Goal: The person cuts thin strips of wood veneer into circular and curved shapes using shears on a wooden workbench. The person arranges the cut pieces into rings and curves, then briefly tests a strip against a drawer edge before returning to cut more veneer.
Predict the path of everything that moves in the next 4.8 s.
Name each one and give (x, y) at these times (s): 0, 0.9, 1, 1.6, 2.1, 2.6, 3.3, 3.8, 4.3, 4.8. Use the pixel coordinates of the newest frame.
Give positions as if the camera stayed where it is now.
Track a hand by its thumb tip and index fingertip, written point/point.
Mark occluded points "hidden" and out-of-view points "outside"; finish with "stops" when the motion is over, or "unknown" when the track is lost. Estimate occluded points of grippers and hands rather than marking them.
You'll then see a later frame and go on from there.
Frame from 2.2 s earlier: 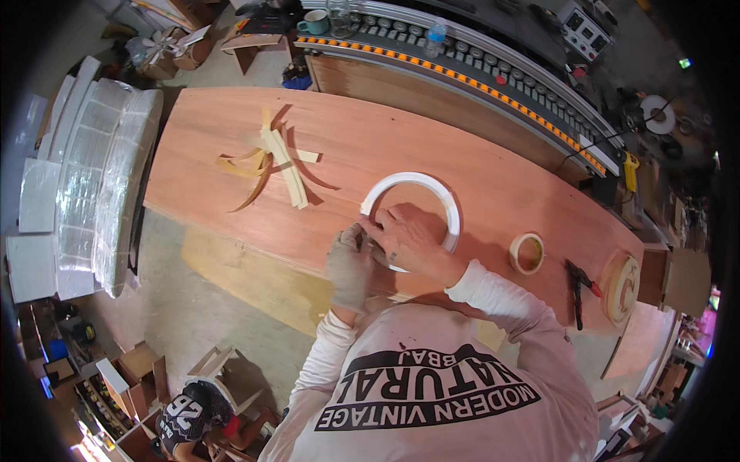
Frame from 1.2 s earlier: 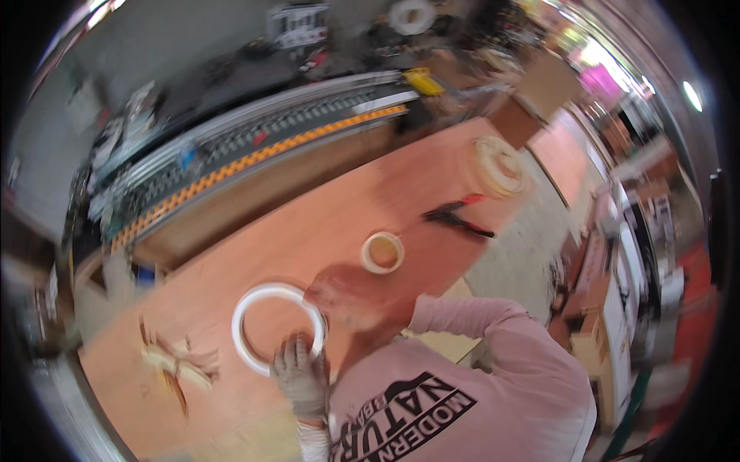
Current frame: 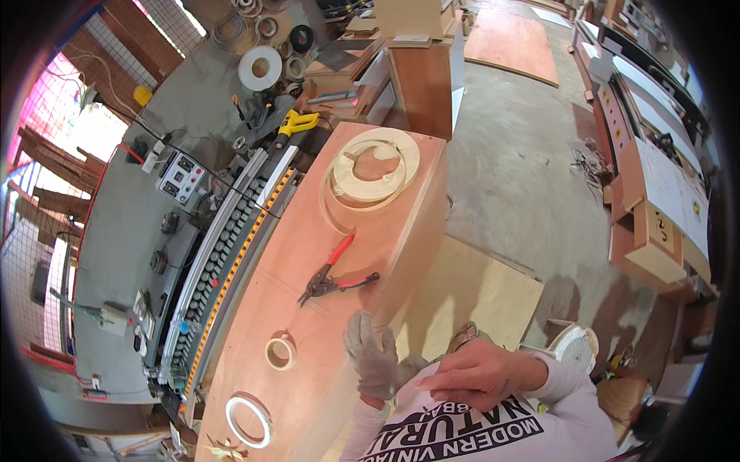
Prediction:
large roll of wood veneer edge banding: (375, 166) (380, 181) (379, 179) (381, 174) (380, 184) (380, 175) (387, 174) (390, 174) (389, 179) (385, 182)
left hand: (387, 331)/(364, 315) (329, 209)/(322, 206) (324, 202)/(319, 201) (343, 151)/(340, 147) (319, 170)/(320, 176) (354, 187)/(332, 182) (360, 183)/(335, 188) (361, 184)/(336, 186) (354, 175)/(340, 180) (353, 176)/(339, 182)
right hand: (438, 402)/(418, 389) (426, 201)/(417, 189) (419, 187)/(414, 174) (421, 157)/(415, 136) (419, 149)/(406, 142) (360, 173)/(348, 177) (362, 173)/(367, 173) (378, 177)/(376, 175) (375, 185)/(374, 184) (380, 191)/(377, 189)

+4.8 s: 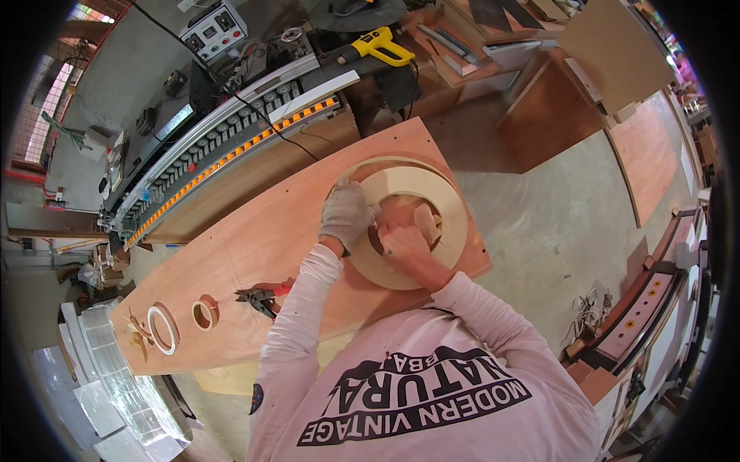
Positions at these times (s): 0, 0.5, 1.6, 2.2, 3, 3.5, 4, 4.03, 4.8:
left hand: (375, 204)/(356, 193) (356, 211)/(336, 199) (352, 252)/(360, 234) (361, 232)/(362, 217) (356, 240)/(359, 231) (369, 238)/(362, 226) (369, 233)/(359, 221) (369, 233)/(358, 221) (350, 245)/(324, 229)
right hand: (387, 244)/(387, 235) (396, 234)/(400, 237) (381, 272)/(378, 217) (375, 273)/(392, 217) (374, 229)/(377, 233) (367, 223)/(378, 235) (372, 227)/(382, 231) (372, 227)/(383, 231) (416, 189)/(416, 189)

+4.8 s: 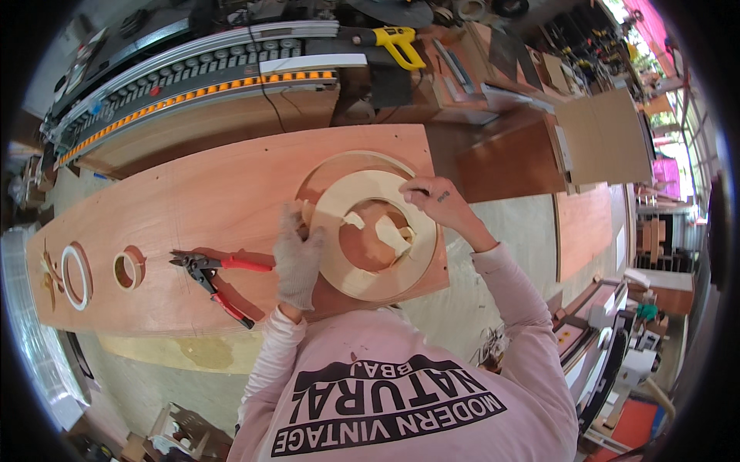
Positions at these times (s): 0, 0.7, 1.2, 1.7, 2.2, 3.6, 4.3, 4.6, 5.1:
large roll of wood veneer edge banding: (372, 233) (373, 231) (372, 231) (371, 231) (372, 233) (372, 232) (417, 201) (413, 163) (403, 163)
scrap of beige masking tape: (392, 234) (411, 237) (400, 235) (390, 237) (388, 231) (385, 234) (399, 210) (395, 164) (387, 166)
left hand: (320, 229)/(295, 204) (379, 302)/(376, 256) (395, 292)/(383, 261) (395, 291)/(381, 268) (380, 244)/(373, 250) (351, 299)/(360, 266) (404, 226)/(399, 196) (416, 125)/(410, 137) (394, 134)/(388, 148)
right hand: (407, 193)/(404, 192) (420, 238)/(413, 227) (396, 224)/(394, 220) (375, 228)/(373, 224) (417, 219)/(409, 215) (431, 264)/(429, 252) (423, 300)/(424, 291) (406, 292)/(406, 282) (410, 203)/(390, 195)

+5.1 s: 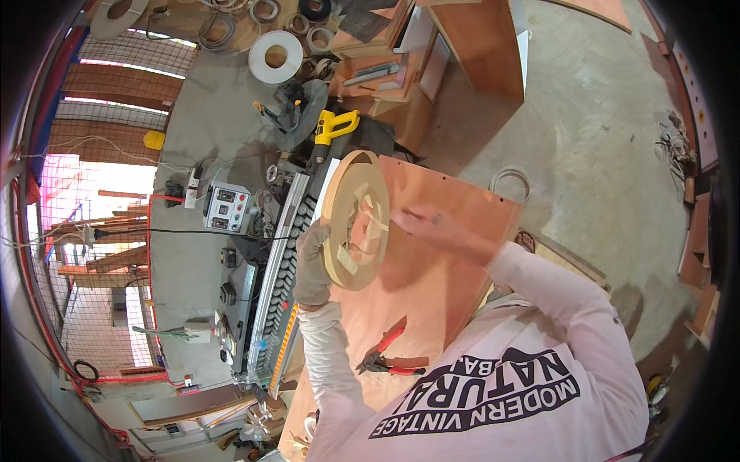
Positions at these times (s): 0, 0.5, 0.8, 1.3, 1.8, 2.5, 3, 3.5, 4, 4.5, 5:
large roll of wood veneer edge banding: (355, 221) (348, 223) (346, 224) (347, 226) (346, 227) (355, 224) (348, 223) (356, 221) (358, 222) (361, 222) (421, 251)
scrap of beige masking tape: (375, 217) (383, 218) (363, 202) (366, 218) (378, 223) (392, 231) (392, 229) (400, 189) (394, 178) (405, 175) (505, 236)
left hand: (323, 228)/(343, 226) (313, 230)/(330, 226) (311, 228)/(328, 220) (325, 221)/(332, 215) (323, 219)/(331, 217) (344, 216)/(354, 221) (331, 215)/(341, 219) (344, 218)/(350, 225) (353, 226)/(360, 232) (354, 237)/(358, 235) (473, 289)/(446, 255)
right hand: (398, 220)/(394, 227) (371, 202)/(364, 206) (364, 201)/(360, 203) (348, 191)/(347, 201) (357, 198)/(355, 209) (359, 193)/(355, 207) (357, 196)/(358, 211) (363, 172)/(361, 180) (368, 159)/(362, 171) (406, 146)/(380, 182) (462, 227)/(463, 233)

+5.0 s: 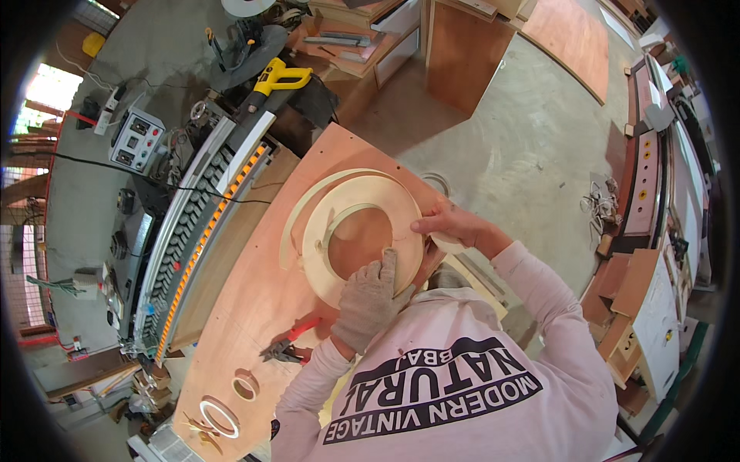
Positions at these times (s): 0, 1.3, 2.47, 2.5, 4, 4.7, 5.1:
large roll of wood veneer edge banding: (360, 239) (369, 252) (366, 261) (366, 262) (366, 255) (366, 252) (360, 251)
left hand: (410, 290)/(388, 250) (418, 247)/(425, 252) (419, 260)/(405, 268) (418, 261)/(399, 264) (381, 310)/(377, 285) (410, 306)/(395, 268) (391, 306)/(381, 263)
right hand: (412, 225)/(406, 230) (418, 269)/(428, 277) (493, 289)/(497, 284) (492, 288)/(497, 283) (399, 263)/(389, 264) (439, 275)/(437, 263) (461, 300)/(455, 295)

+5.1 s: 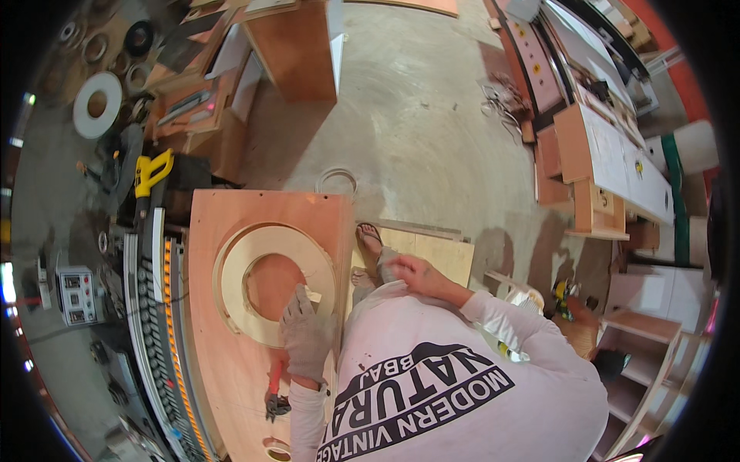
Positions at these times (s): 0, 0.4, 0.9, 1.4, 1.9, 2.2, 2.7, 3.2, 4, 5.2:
large roll of wood veneer edge banding: (276, 285) (275, 283) (278, 284) (277, 284) (277, 284) (278, 283) (280, 279) (286, 284) (282, 282) (320, 301)
left hand: (333, 316)/(298, 285) (344, 319)/(313, 293) (349, 311)/(322, 298) (414, 303)/(385, 310) (364, 319)/(329, 329) (343, 314)/(298, 309) (327, 324)/(292, 304) (335, 314)/(305, 296) (273, 258)/(255, 234) (263, 223)/(255, 214)
right hand: (394, 272)/(389, 269) (438, 309)/(431, 300) (444, 236)/(434, 237) (406, 164)/(395, 163) (338, 171)/(326, 167) (275, 221)/(268, 215) (276, 213)/(277, 210) (257, 227)/(257, 221) (457, 152)/(447, 159) (578, 253)/(582, 244)

